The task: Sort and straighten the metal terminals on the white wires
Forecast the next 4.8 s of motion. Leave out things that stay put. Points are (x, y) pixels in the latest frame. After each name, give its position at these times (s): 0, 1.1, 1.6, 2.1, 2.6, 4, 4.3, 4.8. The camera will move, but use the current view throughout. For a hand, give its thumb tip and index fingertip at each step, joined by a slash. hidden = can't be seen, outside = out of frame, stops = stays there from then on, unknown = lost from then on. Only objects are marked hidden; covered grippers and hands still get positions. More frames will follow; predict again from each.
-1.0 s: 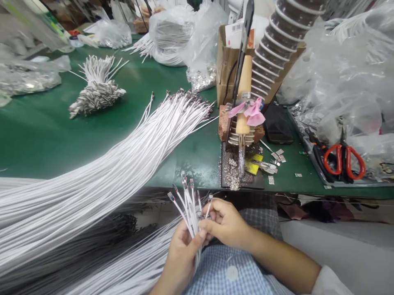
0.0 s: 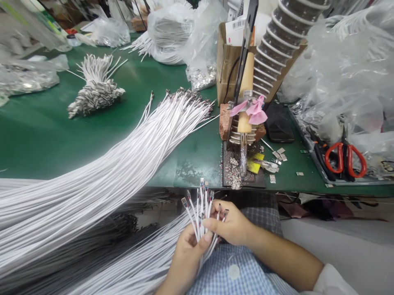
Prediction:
small bunch of white wires with metal terminals: (203, 220) (198, 222) (197, 223) (202, 221) (206, 221) (211, 223) stops
left hand: (208, 232)/(208, 217) (201, 224)/(201, 225) (197, 222)/(198, 215) (205, 228)/(206, 225) (207, 229)/(210, 225) (210, 230)/(212, 229) (210, 230)/(209, 229) (208, 228)/(209, 232)
right hand: (203, 225)/(209, 221) (211, 218)/(210, 227) (208, 223)/(211, 230) (202, 229)/(202, 220) (208, 214)/(208, 221) (207, 213)/(212, 218) (207, 215)/(213, 218) (208, 217)/(218, 220)

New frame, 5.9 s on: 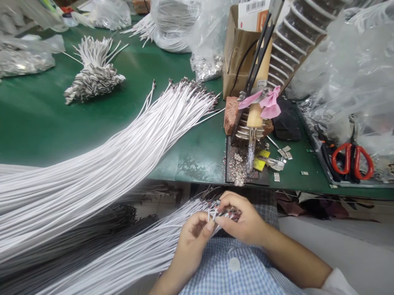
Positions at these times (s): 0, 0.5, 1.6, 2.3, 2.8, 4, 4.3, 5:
small bunch of white wires with metal terminals: (217, 218) (221, 221) (220, 207) (226, 192) (225, 194) (224, 196) (224, 189) (224, 194)
thin piece of solder wire: hidden hidden (248, 202) (257, 184) (254, 186) (255, 192) (254, 184) (253, 192)
left hand: (212, 222)/(212, 226) (233, 231)/(233, 219) (226, 208)/(226, 211) (237, 189)/(234, 198) (235, 190)/(234, 200) (233, 191)/(231, 203) (233, 184)/(232, 196) (233, 189)/(231, 202)
right hand: (220, 220)/(221, 214) (253, 216)/(219, 206) (256, 205)/(257, 207) (264, 189)/(263, 191) (260, 191)/(262, 194) (263, 197)/(261, 199) (262, 189)/(262, 192) (261, 198)/(261, 199)

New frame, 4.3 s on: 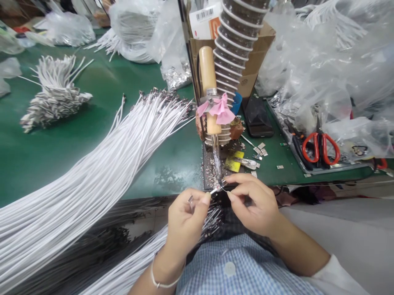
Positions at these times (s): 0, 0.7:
right hand: (234, 195)/(233, 199) (235, 205)/(233, 207)

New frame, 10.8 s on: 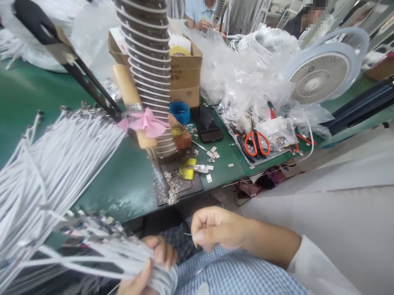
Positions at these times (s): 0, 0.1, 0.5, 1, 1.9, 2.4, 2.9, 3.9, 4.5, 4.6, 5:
small bunch of white wires with metal terminals: hidden (120, 256) (115, 270) (124, 274) (141, 268) (140, 266) (143, 263) (121, 287) (148, 264) (151, 262) (144, 263)
thin piece of solder wire: (189, 235) (187, 236) (186, 232) (180, 238) (177, 243) (177, 239) (177, 240) (180, 235) hidden hidden hidden
right hand: (195, 242)/(198, 241) (192, 243)/(196, 243) (190, 241)/(195, 243) (183, 248)/(187, 249) (177, 248)/(189, 254) (177, 245)/(187, 246) (176, 249)/(182, 249) (181, 241)/(186, 239) (175, 270)/(171, 245) (173, 261)/(170, 250) (179, 239)/(177, 243)

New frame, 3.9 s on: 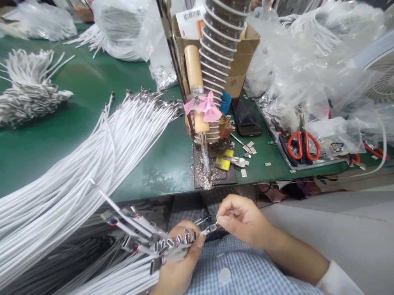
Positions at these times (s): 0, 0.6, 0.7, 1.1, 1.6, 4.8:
small bunch of white wires with metal terminals: (166, 243) (187, 232) (189, 231) (184, 230) (184, 227) hidden
left hand: (200, 235)/(198, 240) (209, 238)/(208, 235) (209, 239)/(209, 235) (203, 235)/(204, 233) (201, 233)/(200, 230) unknown
right hand: (218, 222)/(221, 221) (216, 245)/(210, 222) (214, 237)/(210, 227) (217, 219)/(213, 222) (215, 222)/(212, 225) (215, 215)/(216, 213)

